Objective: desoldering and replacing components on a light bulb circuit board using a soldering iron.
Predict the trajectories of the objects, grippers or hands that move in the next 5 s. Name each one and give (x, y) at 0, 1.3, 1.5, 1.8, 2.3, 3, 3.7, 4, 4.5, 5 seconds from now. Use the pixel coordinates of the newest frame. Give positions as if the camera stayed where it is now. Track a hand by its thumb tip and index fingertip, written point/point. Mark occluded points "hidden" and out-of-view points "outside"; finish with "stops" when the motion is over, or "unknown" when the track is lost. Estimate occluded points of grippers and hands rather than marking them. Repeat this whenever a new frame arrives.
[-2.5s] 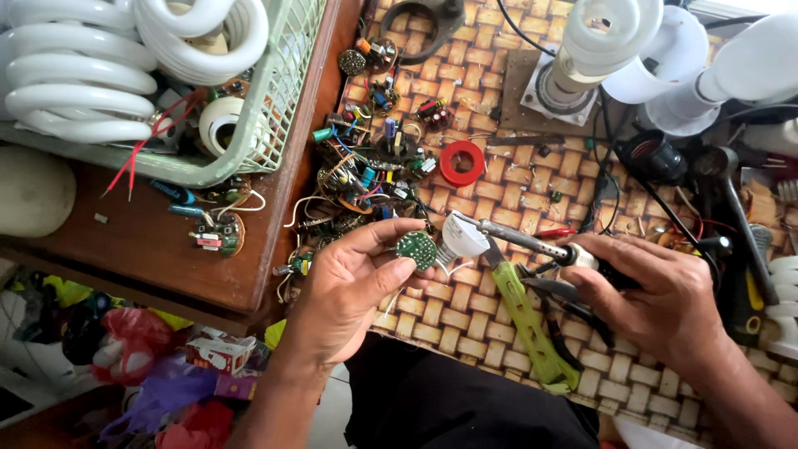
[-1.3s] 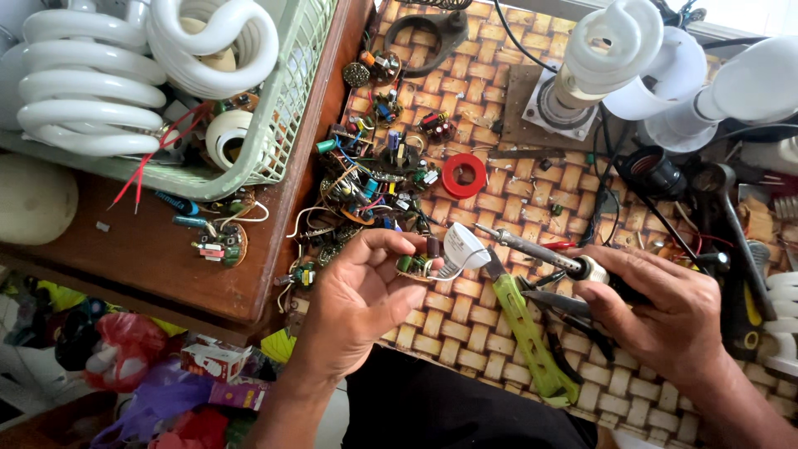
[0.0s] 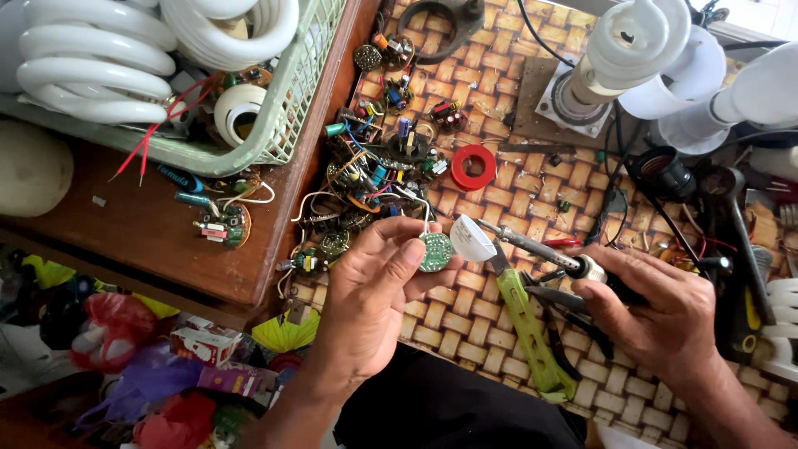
soldering iron: (589, 271) (578, 276) (579, 274) (578, 273) (575, 276) stops
left hand: (414, 250)/(424, 232) (423, 257)/(428, 227) (418, 253)/(428, 222) (412, 249)/(426, 223) (418, 253)/(430, 225) (404, 244)/(427, 223) (414, 255)/(414, 223) (420, 257)/(422, 226) (429, 270)/(426, 219) (428, 269)/(430, 224)
right hand: (583, 282)/(586, 256) (568, 291)/(570, 256) (572, 287)/(576, 257) (571, 287)/(576, 255) (566, 287)/(571, 255) (564, 292)/(571, 259) stops

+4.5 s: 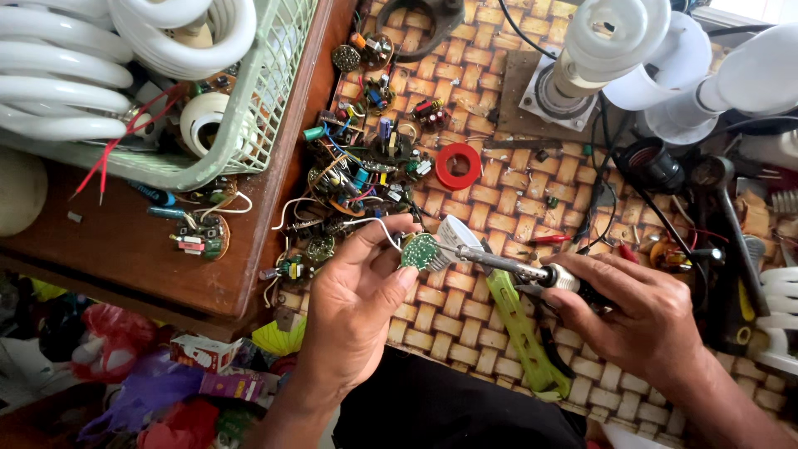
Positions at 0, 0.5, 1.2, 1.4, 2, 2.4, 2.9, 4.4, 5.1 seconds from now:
round green circuit board with white wire: (419, 252) (416, 253) (411, 257) (409, 257) (408, 256) (404, 255) (395, 260) (408, 262) (412, 259)
left hand: (411, 276)/(407, 224) (410, 275)/(411, 229) (407, 277)/(406, 233) (400, 275)/(404, 238) (400, 278)/(400, 239) (391, 276)/(400, 231) (380, 269)/(407, 238) (403, 282)/(402, 233) (407, 279)/(405, 233)

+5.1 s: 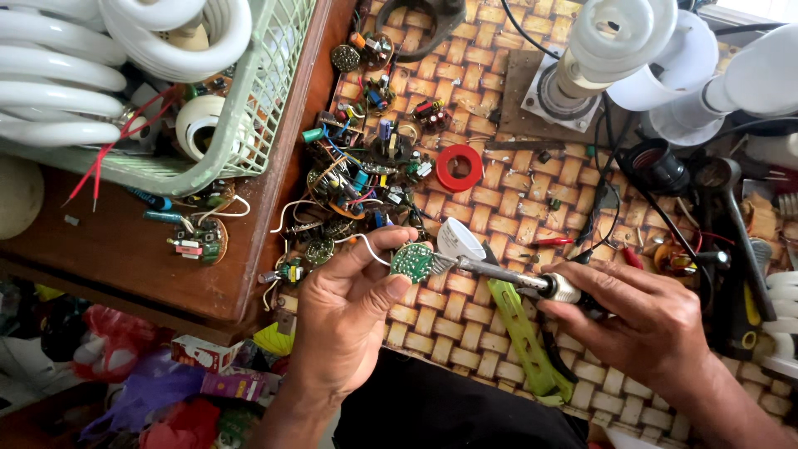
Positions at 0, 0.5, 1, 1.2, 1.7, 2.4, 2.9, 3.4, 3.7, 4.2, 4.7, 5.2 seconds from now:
left hand: (406, 282)/(405, 236) (405, 282)/(404, 235) (406, 281)/(404, 234) (408, 281)/(404, 233) (404, 279)/(395, 233) (385, 267)/(401, 231) (394, 270)/(403, 231) (399, 277)/(403, 230) (405, 280)/(399, 233) stops

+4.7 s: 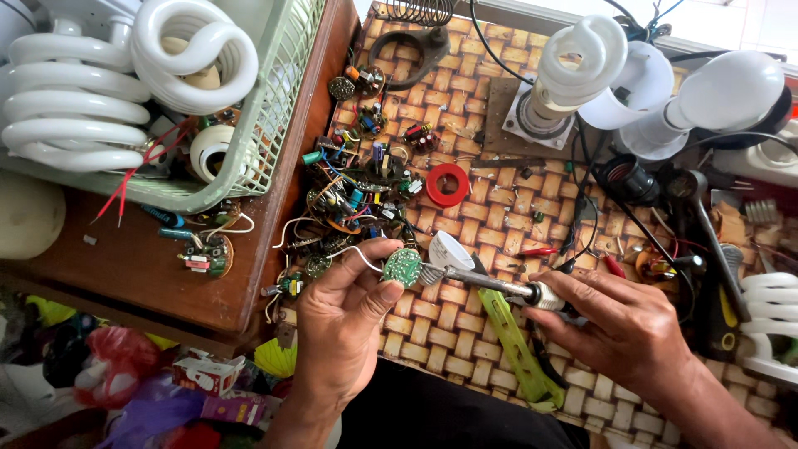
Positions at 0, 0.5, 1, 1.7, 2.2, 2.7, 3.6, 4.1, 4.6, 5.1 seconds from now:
soldering iron: (545, 297) (545, 298) (542, 300) (543, 302) (537, 281) (536, 248) (515, 224) stops
round green circuit board with white wire: (401, 268) (401, 267) (403, 267) (397, 269) (385, 284) (419, 269) (397, 277) (386, 281) stops
dark round circuit board with yellow and red components: hidden hidden hidden hidden hidden hidden (401, 280) (335, 312) (320, 314) (312, 312)
left hand: (400, 288)/(391, 247) (401, 290)/(389, 248) (398, 298)/(387, 257) (386, 299)/(375, 257) (363, 316)/(354, 285) (393, 306)/(386, 281) (387, 293)/(393, 246) (327, 327)/(319, 287) (307, 328)/(297, 291) (301, 330)/(297, 298)
right hand: (532, 312)/(547, 278) (530, 314)/(544, 280) (530, 318)/(543, 289) (534, 318)/(540, 290) (530, 297)/(529, 263) (528, 275)/(534, 240) (516, 248)/(511, 224) (517, 247)/(513, 220) (519, 247)/(516, 222) (516, 247)/(512, 231)

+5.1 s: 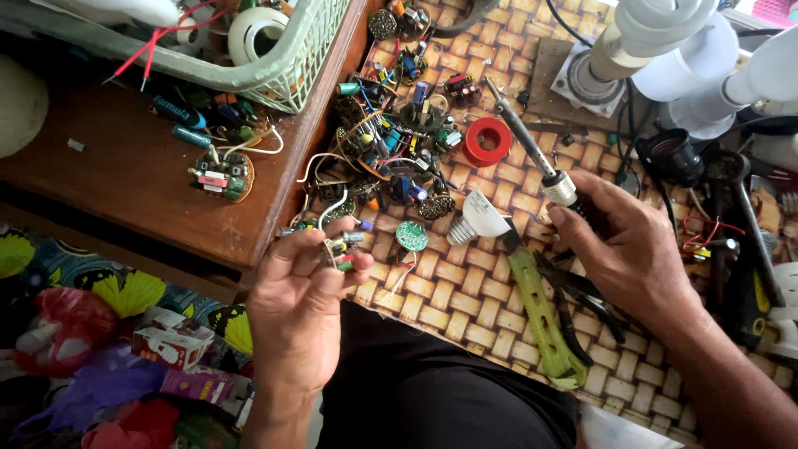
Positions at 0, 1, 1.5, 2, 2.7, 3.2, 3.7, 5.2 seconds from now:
soldering iron: (560, 188) (555, 190) (565, 165) (521, 92) (508, 92) stops
dark round circuit board with yellow and red components: (337, 253) (425, 287) (426, 248) (427, 216) (507, 196) outside outside outside
left hand: (323, 270)/(319, 236) (410, 308)/(417, 266) (409, 267)/(418, 228) (406, 231)/(412, 195) (492, 212)/(500, 175) outside outside outside
right hand: (557, 209)/(553, 194) (557, 214)/(563, 186) (571, 194)/(573, 149) (524, 123)/(540, 73) (554, 142)/(559, 125) outside outside outside

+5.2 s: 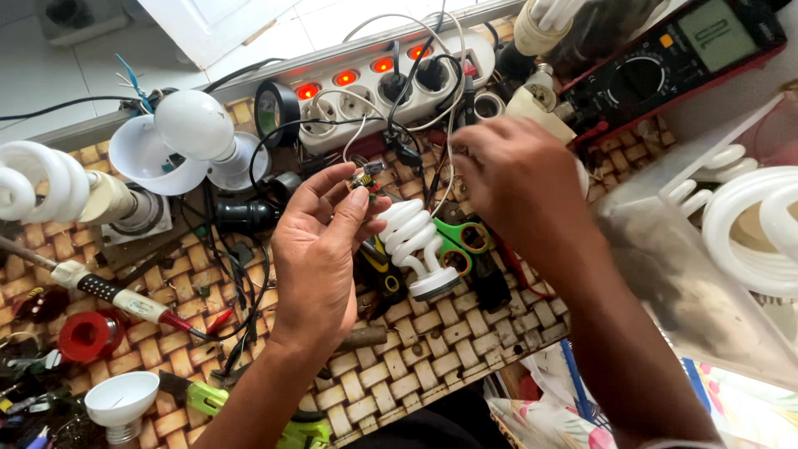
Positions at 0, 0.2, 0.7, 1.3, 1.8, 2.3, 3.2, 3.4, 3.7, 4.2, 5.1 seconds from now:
dark round circuit board with yellow and red components: (365, 178) (360, 183) (366, 177) (352, 183) (348, 181) (349, 177) (268, 271) (238, 321) (213, 373) (181, 391) (188, 383)
small blue capacitor: hidden hidden hidden hidden hidden hidden (369, 191) (357, 251) (293, 329) (261, 373) (249, 381)
left hand: (362, 192)/(353, 171) (357, 193)/(348, 171) (363, 191)/(357, 169) (349, 193)/(344, 174) (345, 191)/(339, 172) (344, 190)/(341, 169) (254, 295)/(255, 264) (225, 350)/(232, 313) (197, 395)/(207, 355) (165, 420)/(175, 377) (173, 403)/(186, 366)
right hand: (458, 162)/(457, 135) (451, 140)/(443, 137) (432, 144)/(432, 131) (415, 153)/(402, 134) (423, 154)/(436, 139) (386, 166)/(380, 159) (367, 196)/(375, 201) (354, 253)/(357, 251) (294, 327)/(299, 324) (268, 388)/(262, 369) (254, 396)/(250, 381)

